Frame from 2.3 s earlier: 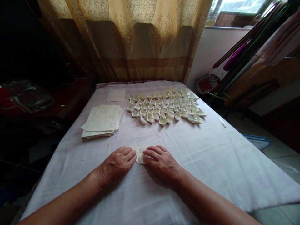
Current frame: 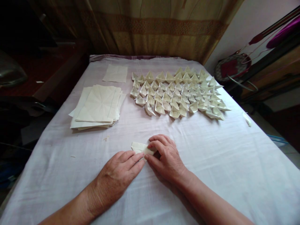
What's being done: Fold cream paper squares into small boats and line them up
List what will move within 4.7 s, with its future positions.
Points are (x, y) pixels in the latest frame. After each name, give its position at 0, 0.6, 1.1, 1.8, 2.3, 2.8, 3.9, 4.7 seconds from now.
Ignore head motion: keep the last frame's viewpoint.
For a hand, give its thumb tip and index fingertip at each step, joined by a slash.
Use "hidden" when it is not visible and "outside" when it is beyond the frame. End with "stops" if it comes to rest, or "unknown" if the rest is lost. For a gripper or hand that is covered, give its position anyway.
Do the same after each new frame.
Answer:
folded cream paper boat: (142, 149) (142, 150) (142, 152) (144, 152) (145, 153) (145, 152) (140, 156) (147, 148)
left hand: (135, 169)/(145, 162) (136, 169)/(144, 163) (131, 169)/(143, 166) (141, 166)/(141, 167) (145, 161)/(142, 154) (138, 156)/(140, 153) (134, 153)/(138, 144) (143, 154)/(146, 152)
right hand: (147, 152)/(148, 150) (147, 155)/(150, 151) (151, 153)/(149, 153) (150, 159)/(149, 154) (149, 161)/(149, 152) (152, 155)/(149, 152) (155, 151)/(153, 142) (153, 149)/(152, 152)

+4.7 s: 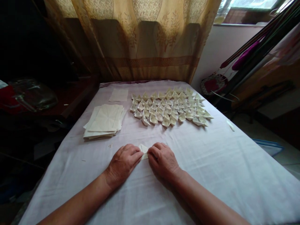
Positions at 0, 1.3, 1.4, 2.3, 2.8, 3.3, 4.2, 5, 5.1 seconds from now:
left hand: (141, 157)/(144, 155) (139, 160)/(144, 154) (139, 160)/(144, 153) (134, 172)/(136, 161) (140, 154)/(143, 150) (143, 159)/(143, 151) (143, 154)/(144, 150) (140, 156)/(144, 155) (140, 155)/(142, 155)
right hand: (149, 154)/(149, 156) (142, 151)/(143, 149) (143, 150)/(142, 149) (143, 151)/(141, 148) (149, 156)/(145, 151) (157, 153)/(153, 152) (152, 154)/(149, 154) (151, 154)/(151, 156) (151, 151)/(153, 155)

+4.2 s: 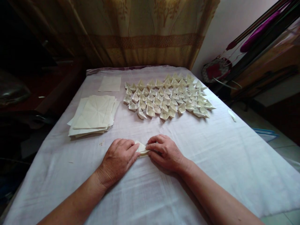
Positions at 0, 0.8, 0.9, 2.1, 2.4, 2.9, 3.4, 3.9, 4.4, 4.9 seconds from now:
folded cream paper boat: (142, 149) (141, 150) (141, 151) (136, 150) (136, 150) (138, 151) (142, 150) (141, 151) (145, 139) (141, 149)
left hand: (139, 152)/(139, 146) (136, 154)/(139, 153) (136, 153)/(138, 153) (129, 151)/(130, 153) (130, 152)/(130, 154) (124, 153)/(128, 154) (138, 148)/(141, 143) (137, 148)/(141, 147) (145, 142)/(142, 142) (135, 153)/(137, 154)
right hand: (149, 151)/(146, 151) (147, 151)/(148, 152) (147, 148)/(149, 151) (138, 149)/(144, 148) (143, 149)/(144, 149) (152, 147)/(145, 148) (152, 148)/(145, 149) (154, 145)/(149, 139) (150, 145)/(147, 146) (148, 149)/(145, 150)

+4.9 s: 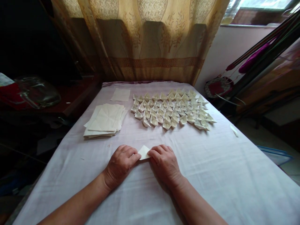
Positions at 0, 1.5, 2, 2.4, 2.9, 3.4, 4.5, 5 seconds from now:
left hand: (139, 156)/(141, 157) (136, 155)/(135, 156) (136, 154)/(135, 156) (137, 155)/(138, 155) (138, 155)/(138, 155) (146, 154)/(139, 154) (131, 150)/(130, 149) (137, 157)/(138, 155)
right hand: (151, 154)/(148, 155) (153, 152)/(156, 157) (153, 152)/(155, 156) (153, 153)/(151, 154) stops

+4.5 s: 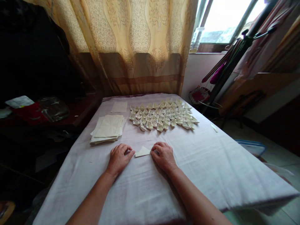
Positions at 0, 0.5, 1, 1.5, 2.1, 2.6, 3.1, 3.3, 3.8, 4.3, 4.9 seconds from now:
folded cream paper boat: (143, 152) (144, 151) (144, 151) (144, 152) (144, 153) (141, 144) (142, 145) (142, 145) (143, 144) (143, 145) (142, 149)
left hand: (132, 151)/(132, 151) (138, 156)/(138, 154) (138, 156)/(138, 154) (138, 156)/(139, 153) (136, 155)/(139, 154) (139, 147)/(140, 149) (141, 146)/(141, 151) (141, 147)/(141, 150) (138, 146)/(139, 144) (138, 148)/(139, 146) (142, 152)/(143, 153)
right hand: (153, 151)/(151, 151) (153, 151)/(151, 152) (153, 151)/(151, 152) (152, 152)/(151, 152) (149, 156)/(149, 155) (147, 147)/(145, 144) (144, 149)/(142, 141) (145, 145)/(145, 140) (149, 144)/(147, 141) (150, 146)/(147, 143) (147, 149)/(147, 146)

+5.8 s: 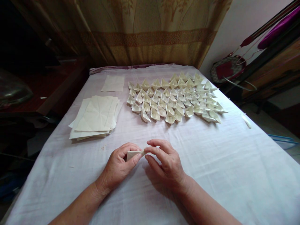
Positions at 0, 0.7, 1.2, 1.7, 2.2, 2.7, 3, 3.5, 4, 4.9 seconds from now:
folded cream paper boat: (141, 153) (139, 154) (138, 156) (141, 160) (140, 160) (140, 160) (141, 160) (140, 158) (139, 156) (144, 168)
left hand: (140, 153)/(141, 155) (138, 152)/(138, 148) (128, 160)/(129, 158) (128, 164)/(131, 167) (127, 161)/(129, 160) (128, 165)/(130, 167) (129, 163)/(131, 165) (130, 159)/(131, 163) (130, 159)/(130, 161) (135, 170)/(136, 171)
right hand: (150, 153)/(144, 152) (149, 154)/(147, 157) (150, 153)/(148, 156) (152, 159)/(151, 160) (152, 160)/(151, 162) (153, 159)/(152, 163) (153, 159)/(151, 161) (151, 156)/(151, 159) (150, 155)/(150, 158) (154, 162)/(150, 162)

